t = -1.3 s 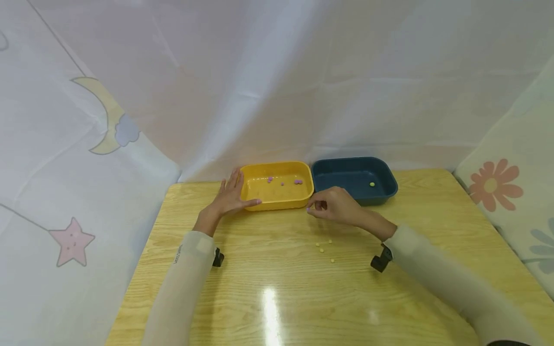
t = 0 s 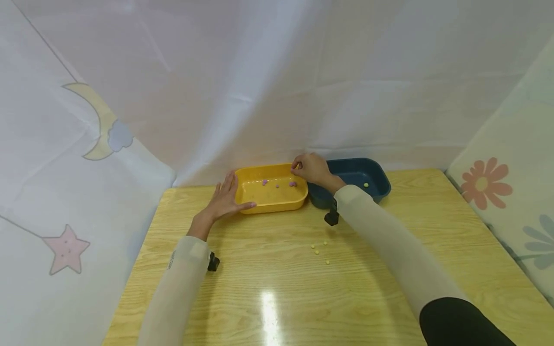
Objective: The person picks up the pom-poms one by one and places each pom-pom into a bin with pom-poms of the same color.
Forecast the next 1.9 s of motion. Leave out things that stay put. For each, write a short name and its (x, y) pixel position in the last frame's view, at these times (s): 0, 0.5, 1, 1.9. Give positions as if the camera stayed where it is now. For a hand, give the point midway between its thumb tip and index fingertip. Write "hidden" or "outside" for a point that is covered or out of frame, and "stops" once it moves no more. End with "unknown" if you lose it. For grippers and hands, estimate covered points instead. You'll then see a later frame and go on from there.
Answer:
left hand: (251, 189) (250, 189) (248, 190) (266, 187)
right hand: (298, 171) (301, 169) (309, 172) (339, 173)

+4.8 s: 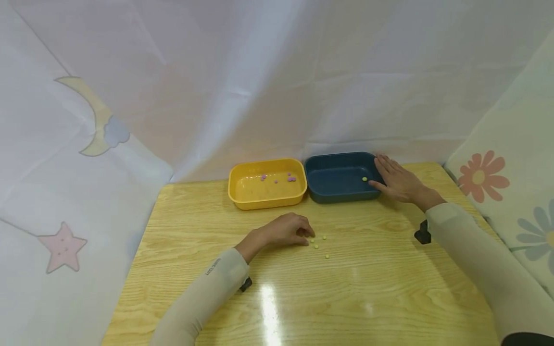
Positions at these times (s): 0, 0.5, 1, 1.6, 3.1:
small yellow pom-pom: (312, 240) (313, 240) (316, 236) (317, 190) (334, 170)
left hand: (318, 242) (319, 244) (322, 239) (324, 193) (323, 168)

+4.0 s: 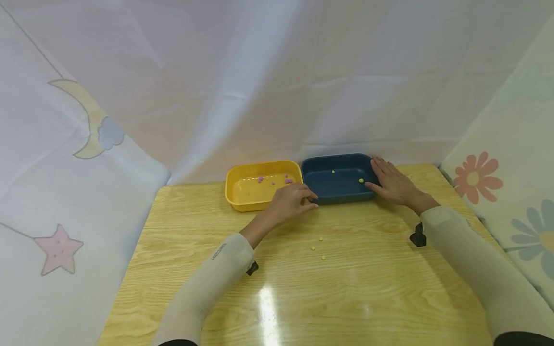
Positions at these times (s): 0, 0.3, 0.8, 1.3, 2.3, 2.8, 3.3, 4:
small yellow pom-pom: (313, 248) (313, 248) (313, 248) (313, 248) (315, 242) (316, 215) (317, 193) (312, 170)
left hand: (323, 205) (322, 226) (317, 249) (318, 251) (321, 245) (323, 218) (324, 194) (320, 171)

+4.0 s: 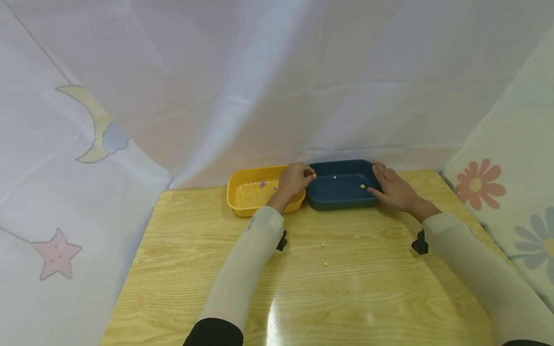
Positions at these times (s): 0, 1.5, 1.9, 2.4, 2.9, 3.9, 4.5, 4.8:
left hand: (322, 176) (329, 195) (333, 213) (328, 231) (328, 243) (329, 246) (330, 247) (332, 240)

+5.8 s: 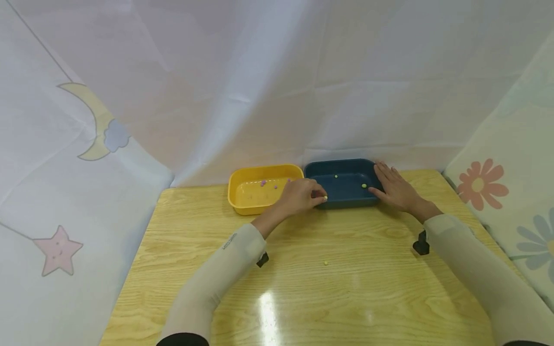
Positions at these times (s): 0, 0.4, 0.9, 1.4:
small yellow pom-pom: (325, 198) (321, 183) (316, 178) (315, 176)
left hand: (333, 200) (328, 185) (323, 179) (321, 175)

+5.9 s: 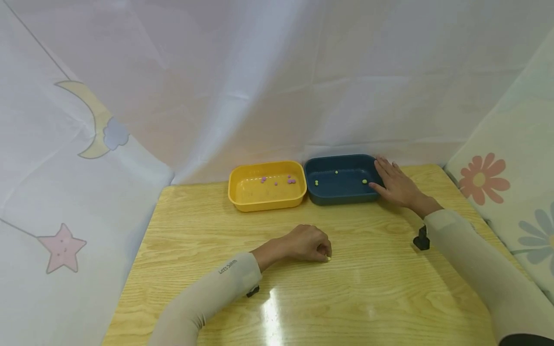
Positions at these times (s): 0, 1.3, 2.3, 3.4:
small yellow pom-pom: (329, 258) (329, 224) (317, 182) (313, 170)
left hand: (335, 261) (335, 227) (324, 183) (319, 170)

